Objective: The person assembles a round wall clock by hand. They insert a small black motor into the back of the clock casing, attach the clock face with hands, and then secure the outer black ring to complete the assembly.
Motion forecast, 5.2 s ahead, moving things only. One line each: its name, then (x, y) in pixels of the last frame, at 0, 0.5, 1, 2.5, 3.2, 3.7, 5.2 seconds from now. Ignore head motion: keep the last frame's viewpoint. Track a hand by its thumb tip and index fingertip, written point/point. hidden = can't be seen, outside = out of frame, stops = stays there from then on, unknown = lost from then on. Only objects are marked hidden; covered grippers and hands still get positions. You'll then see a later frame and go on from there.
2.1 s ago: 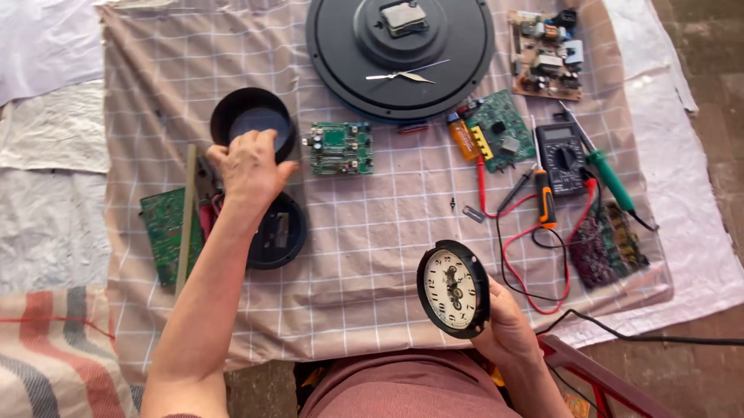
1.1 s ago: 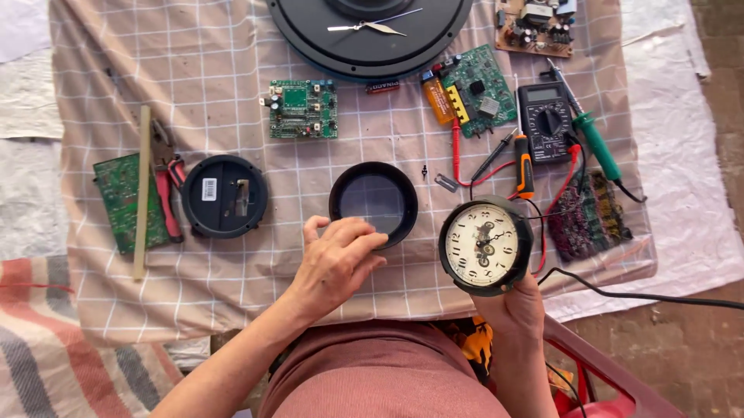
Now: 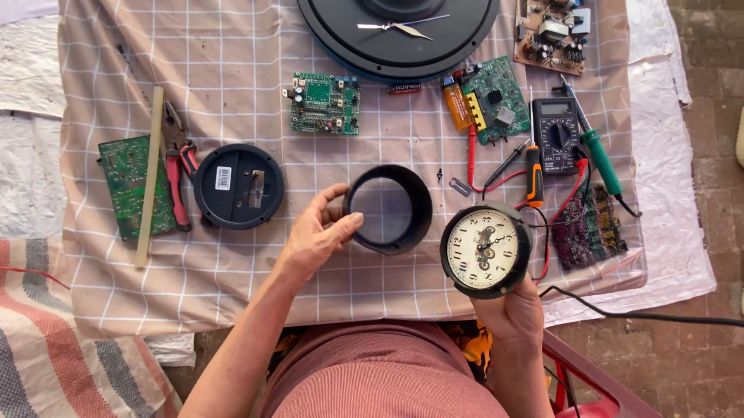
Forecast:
small cream clock face with black back and motor: (485, 251) (429, 227) (387, 199) (384, 198) (382, 196) stops
left hand: (361, 216)/(346, 189) (356, 209)/(349, 184) (347, 196)/(352, 186) (349, 202)/(352, 189) (361, 228)/(342, 184) stops
right hand: (514, 254)/(497, 238) (444, 230)/(451, 206) (400, 212)/(402, 180) (394, 208)/(387, 181) (392, 206)/(384, 178) (391, 206)/(379, 180) (390, 201)/(373, 174)

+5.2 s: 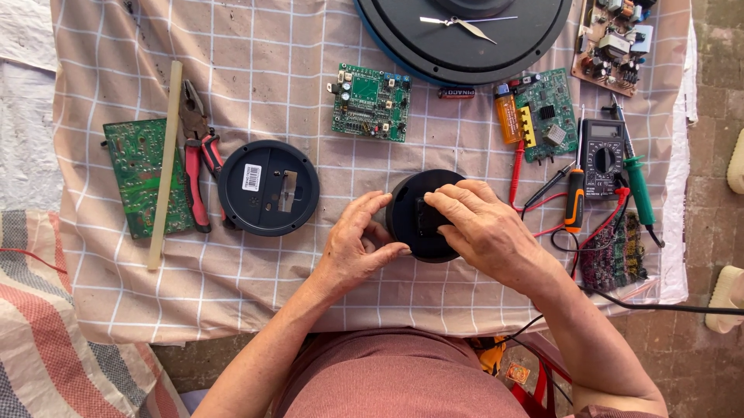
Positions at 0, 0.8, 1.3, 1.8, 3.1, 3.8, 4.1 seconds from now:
small cream clock face with black back and motor: (432, 215) (433, 215) (434, 215) (435, 215) (460, 215) stops
left hand: (405, 247)/(387, 198) (407, 247)/(389, 198) (407, 246)/(389, 197) (406, 247)/(388, 197) (468, 230)/(463, 198) (458, 222)/(467, 185) (458, 221)/(468, 183)
right hand: (442, 225)/(430, 195) (442, 239)/(431, 192) (456, 238)/(437, 197) (457, 232)/(415, 198) (487, 138)/(485, 135) stops

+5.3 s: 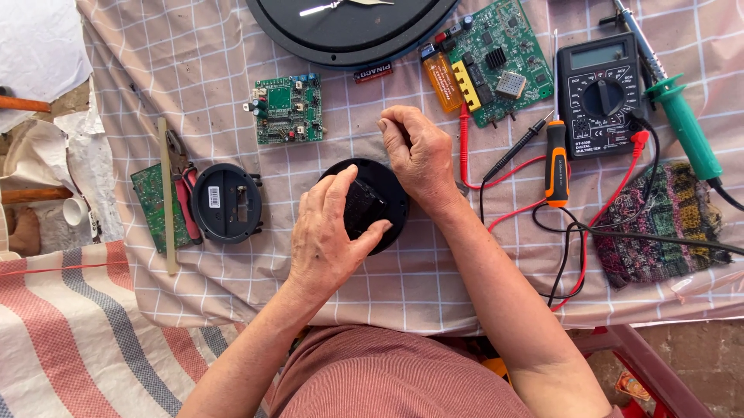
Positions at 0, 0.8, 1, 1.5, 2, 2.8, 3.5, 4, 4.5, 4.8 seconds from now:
left hand: (384, 224)/(354, 167) (360, 271)/(300, 190) (357, 269)/(296, 191) (351, 263)/(289, 194) (349, 263)/(291, 197) (354, 267)/(294, 196) stops
right hand: (383, 119)/(382, 119) (388, 120)/(387, 115) (359, 163)/(367, 137) (328, 240)/(320, 190) (339, 237)/(317, 191) (341, 240)/(314, 192) (344, 243)/(309, 198) (348, 242)/(309, 203) stops

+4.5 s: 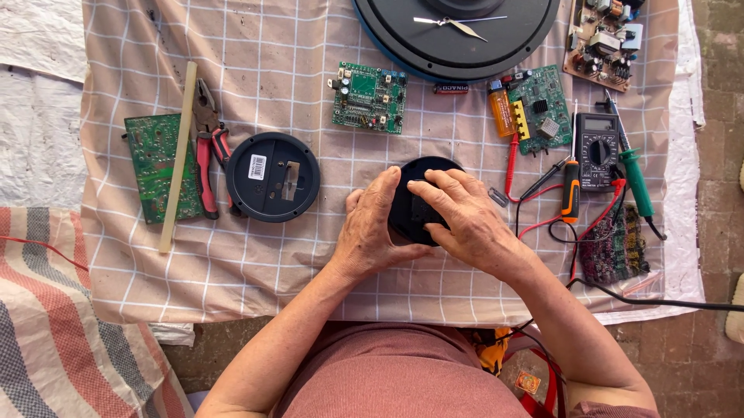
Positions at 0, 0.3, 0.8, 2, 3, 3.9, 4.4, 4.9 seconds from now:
right hand: (429, 226)/(414, 184) (431, 227)/(414, 184) (433, 225)/(416, 184) (432, 229)/(421, 182) (447, 223)/(420, 181) (411, 217)/(430, 168) (421, 215)/(428, 166) (419, 214)/(423, 167)

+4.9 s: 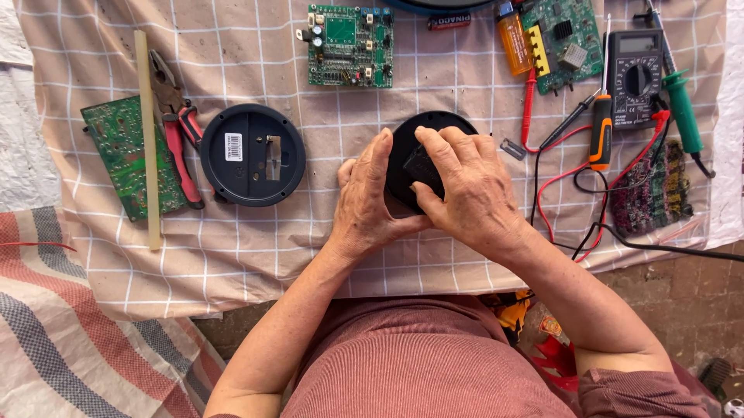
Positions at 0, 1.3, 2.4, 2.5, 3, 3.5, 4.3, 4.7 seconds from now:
right hand: (420, 183)/(418, 129) (429, 186)/(413, 137) (434, 188)/(411, 144) (435, 186)/(410, 146) (416, 188)/(446, 128) (415, 183)/(431, 127) (432, 191)/(410, 141) (432, 191)/(411, 144)

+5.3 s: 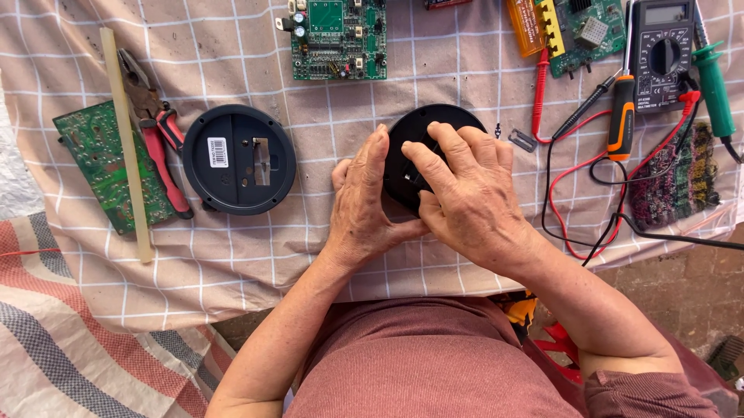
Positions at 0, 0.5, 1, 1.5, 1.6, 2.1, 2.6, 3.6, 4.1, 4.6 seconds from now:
right hand: (430, 194)/(406, 147) (427, 192)/(411, 146) (424, 191)/(432, 132) (439, 195)/(415, 137) (441, 195)/(416, 140) (448, 188)/(405, 146) (403, 197)/(431, 121) (423, 189)/(402, 131) (480, 158)/(502, 114) (474, 130)/(473, 119)

